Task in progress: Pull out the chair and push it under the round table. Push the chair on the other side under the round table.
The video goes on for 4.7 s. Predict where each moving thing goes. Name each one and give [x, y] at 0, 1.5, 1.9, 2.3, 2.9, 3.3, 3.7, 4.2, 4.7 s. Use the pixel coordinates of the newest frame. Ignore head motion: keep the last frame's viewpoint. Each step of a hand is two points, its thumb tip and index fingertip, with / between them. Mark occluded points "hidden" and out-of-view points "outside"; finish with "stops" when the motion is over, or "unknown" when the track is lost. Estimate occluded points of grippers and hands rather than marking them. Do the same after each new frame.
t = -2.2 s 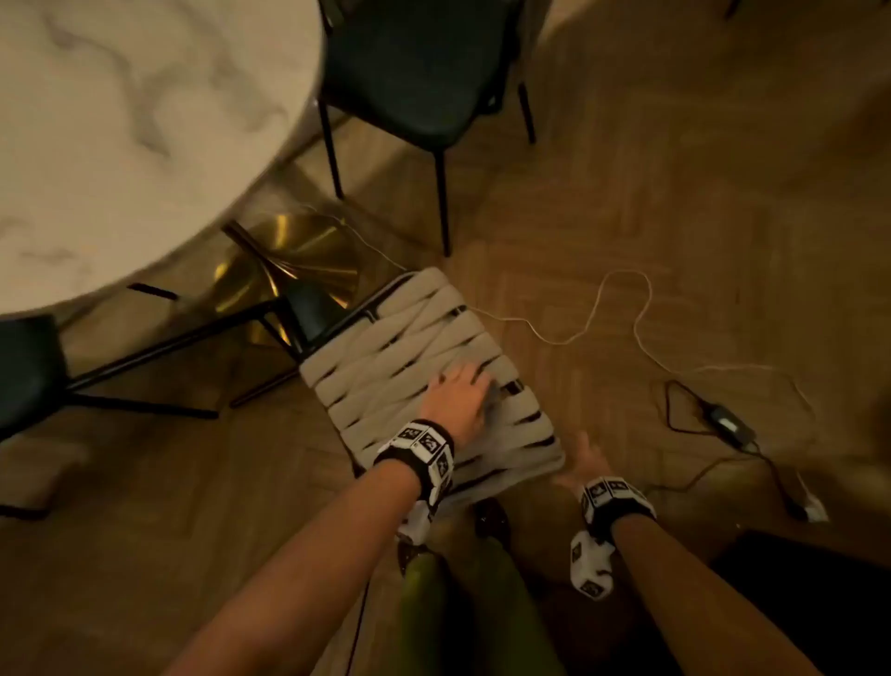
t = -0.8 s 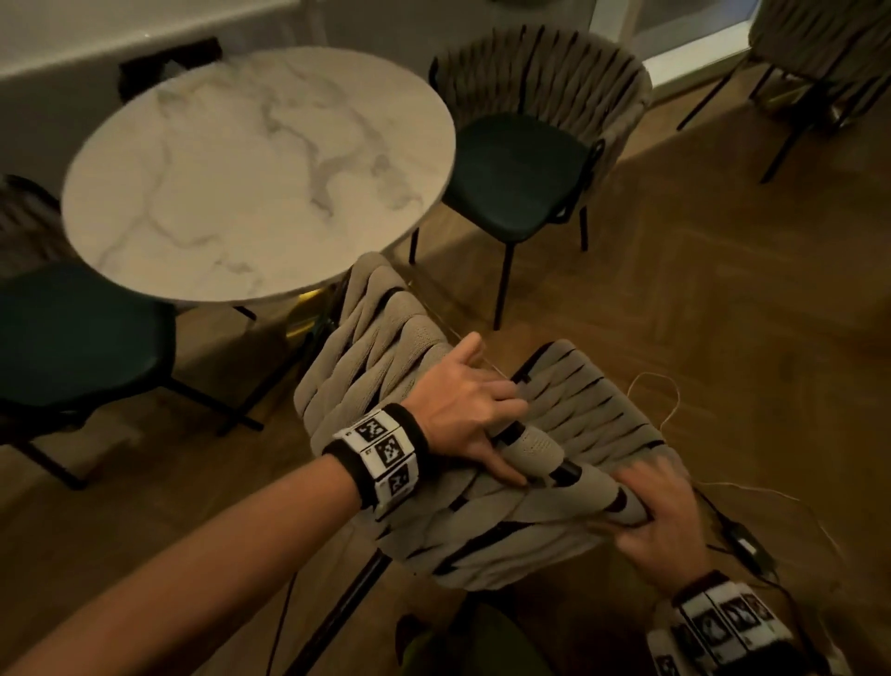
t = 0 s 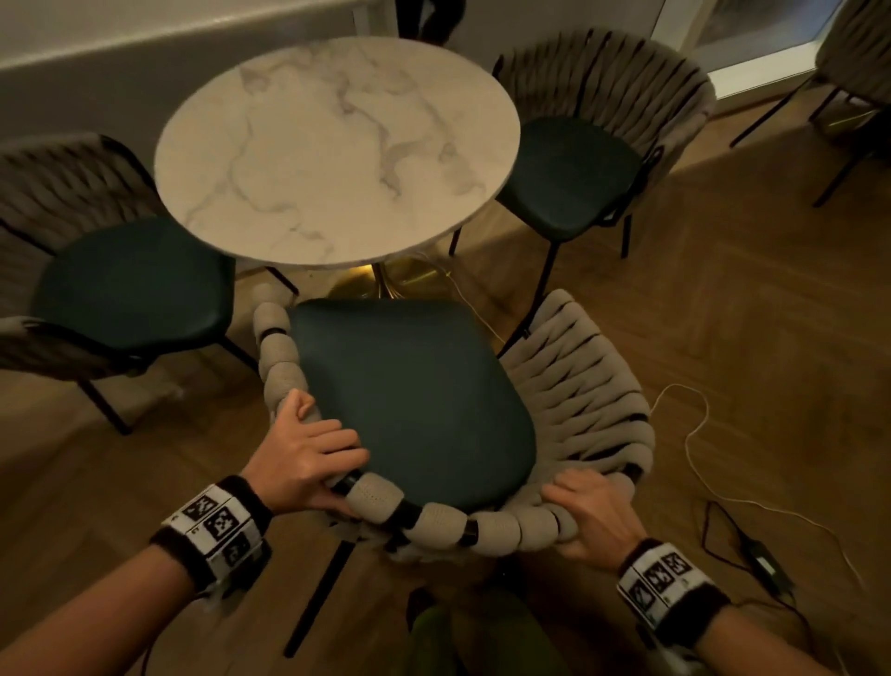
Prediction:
woven grey chair with green seat: [432, 425] [427, 440] [429, 396] [431, 377] [425, 353] stops
woven grey chair with green seat: [111, 279] [111, 279] [111, 279] [111, 279] [111, 279] [111, 279] [93, 279] [98, 287] [80, 257]
left hand: [375, 498]/[365, 461] [278, 532]/[229, 503] [289, 461]/[249, 433] [300, 422]/[255, 403] [166, 477]/[156, 472] outside outside outside outside
right hand: [542, 544]/[545, 512] [552, 453]/[590, 418] [541, 385]/[575, 356] [542, 355]/[570, 324] [366, 370]/[367, 337] [49, 373]/[40, 346] outside outside [49, 326]/[28, 316]

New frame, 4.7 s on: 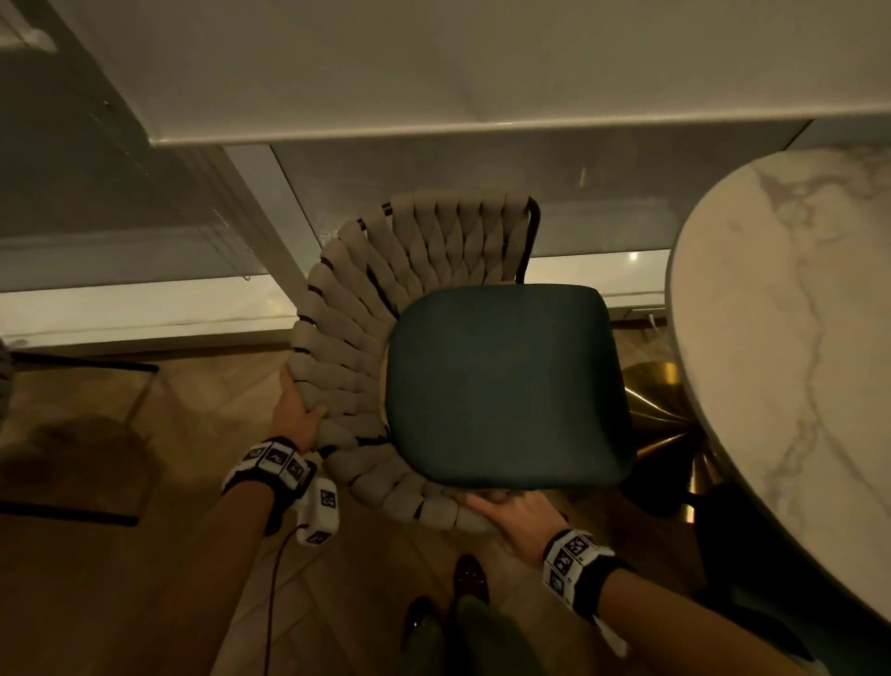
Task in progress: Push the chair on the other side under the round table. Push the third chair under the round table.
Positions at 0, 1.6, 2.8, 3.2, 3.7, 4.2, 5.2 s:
woven grey chair with green seat: [466, 374] [513, 403] stops

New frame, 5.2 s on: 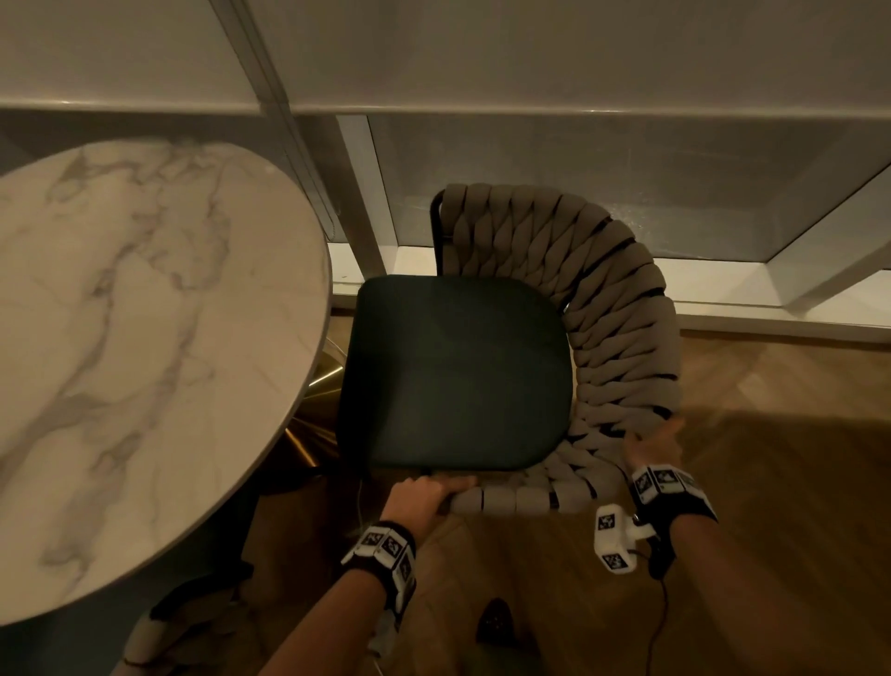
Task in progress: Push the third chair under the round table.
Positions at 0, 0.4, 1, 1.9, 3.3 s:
woven grey chair with green seat: [118, 620] [118, 620] [118, 620] [118, 620] [111, 665]
woven grey chair with green seat: [501, 362] [501, 368] [483, 375] stops
left hand: [456, 509]/[477, 475] [449, 513]/[477, 483] [405, 577]/[419, 536] outside outside
right hand: [634, 436]/[668, 420] [638, 448]/[678, 434] [601, 490]/[652, 470] outside outside

